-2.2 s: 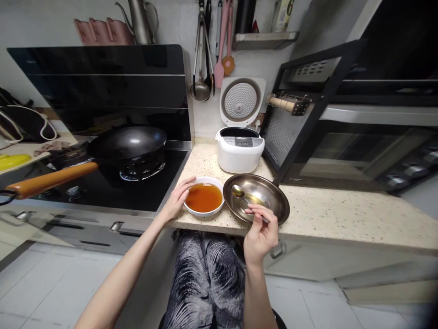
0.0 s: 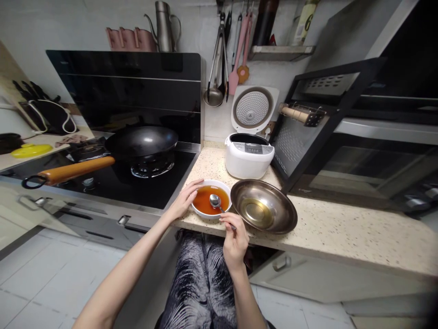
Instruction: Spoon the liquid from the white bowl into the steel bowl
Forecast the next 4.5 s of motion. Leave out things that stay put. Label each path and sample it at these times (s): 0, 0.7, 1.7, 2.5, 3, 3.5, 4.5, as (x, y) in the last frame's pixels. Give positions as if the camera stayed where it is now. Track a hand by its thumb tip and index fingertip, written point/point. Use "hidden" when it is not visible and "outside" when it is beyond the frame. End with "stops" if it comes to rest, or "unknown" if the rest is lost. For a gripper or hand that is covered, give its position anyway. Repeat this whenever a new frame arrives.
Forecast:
small metal spoon: (219, 206) (220, 204) (247, 201) (256, 204) (256, 203) (255, 207) (219, 205)
right hand: (228, 223)/(221, 222) (235, 222)/(228, 221) (264, 224)/(259, 222) (260, 223)/(254, 218) (259, 224)/(250, 217) (259, 229)/(247, 217) (228, 222)/(222, 221)

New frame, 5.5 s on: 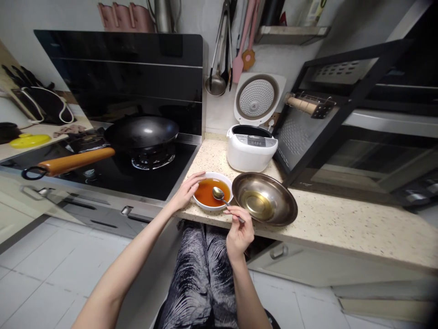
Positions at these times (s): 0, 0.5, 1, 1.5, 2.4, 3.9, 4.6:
small metal spoon: (222, 198) (235, 195) (253, 199) (254, 198) (228, 197) (231, 195) (250, 198)
right hand: (235, 215)/(230, 214) (254, 218)/(249, 216) (261, 218)/(256, 214) (258, 217)/(251, 210) (237, 221)/(230, 217) (248, 215)/(242, 214) (257, 215)/(251, 212)

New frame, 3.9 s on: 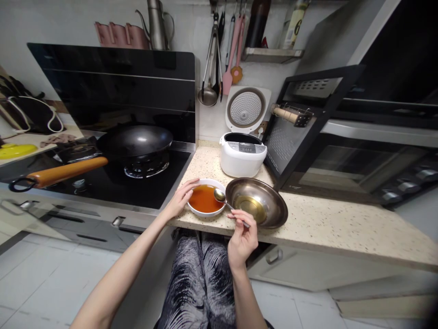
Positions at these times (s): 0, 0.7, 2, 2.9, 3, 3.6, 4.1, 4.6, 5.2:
small metal spoon: (224, 200) (242, 202) (223, 201) (216, 205) (216, 204) (218, 202) (233, 199) (243, 201) (244, 202)
right hand: (240, 219)/(235, 218) (249, 219)/(243, 216) (233, 225)/(226, 222) (225, 220)/(218, 220) (226, 220)/(219, 220) (232, 220)/(224, 220) (249, 219)/(243, 217) (249, 221)/(244, 217) (247, 222)/(241, 215)

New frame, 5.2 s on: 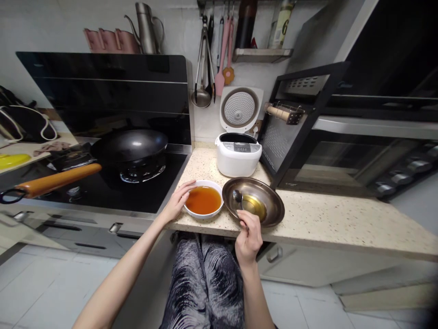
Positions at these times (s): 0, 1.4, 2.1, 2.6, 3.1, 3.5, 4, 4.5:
small metal spoon: (240, 202) (213, 205) (217, 202) (229, 200) (240, 201) (241, 201) (241, 201) (216, 204)
right hand: (244, 221)/(237, 215) (226, 220)/(218, 220) (231, 220)/(224, 219) (243, 219)/(237, 217) (245, 219)/(240, 215) (242, 219)/(237, 215) (242, 220)/(234, 215) (224, 224)/(217, 222)

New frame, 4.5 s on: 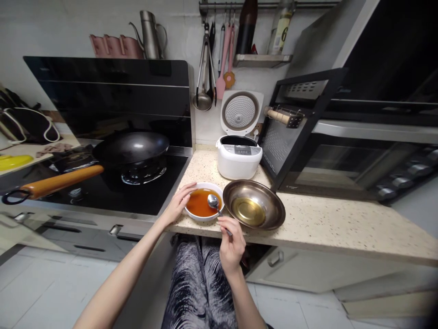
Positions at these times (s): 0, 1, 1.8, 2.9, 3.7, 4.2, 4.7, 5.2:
small metal spoon: (216, 207) (214, 207) (225, 203) (254, 206) (228, 201) (217, 206) (216, 205) (223, 203)
right hand: (225, 226)/(218, 225) (224, 223)/(217, 223) (238, 224)/(232, 223) (255, 227)/(247, 219) (237, 217)/(231, 216) (222, 219)/(216, 217) (228, 218)/(222, 219) (238, 224)/(233, 222)

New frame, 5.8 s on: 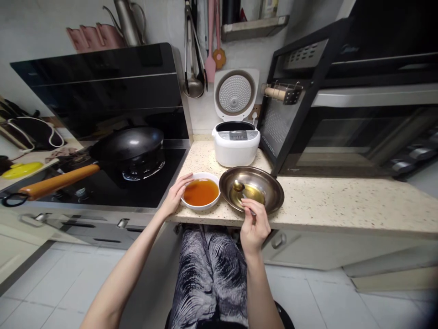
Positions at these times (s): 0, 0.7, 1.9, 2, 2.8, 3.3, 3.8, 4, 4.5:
small metal spoon: (242, 191) (242, 190) (209, 196) (209, 195) (211, 194) (225, 190) (241, 189) stops
right hand: (248, 209)/(242, 206) (245, 210)/(237, 203) (218, 209)/(212, 209) (221, 208)/(215, 209) (226, 209)/(220, 209) (240, 210)/(235, 207) (247, 207)/(241, 202) (246, 208)/(238, 201) (245, 208)/(236, 200)

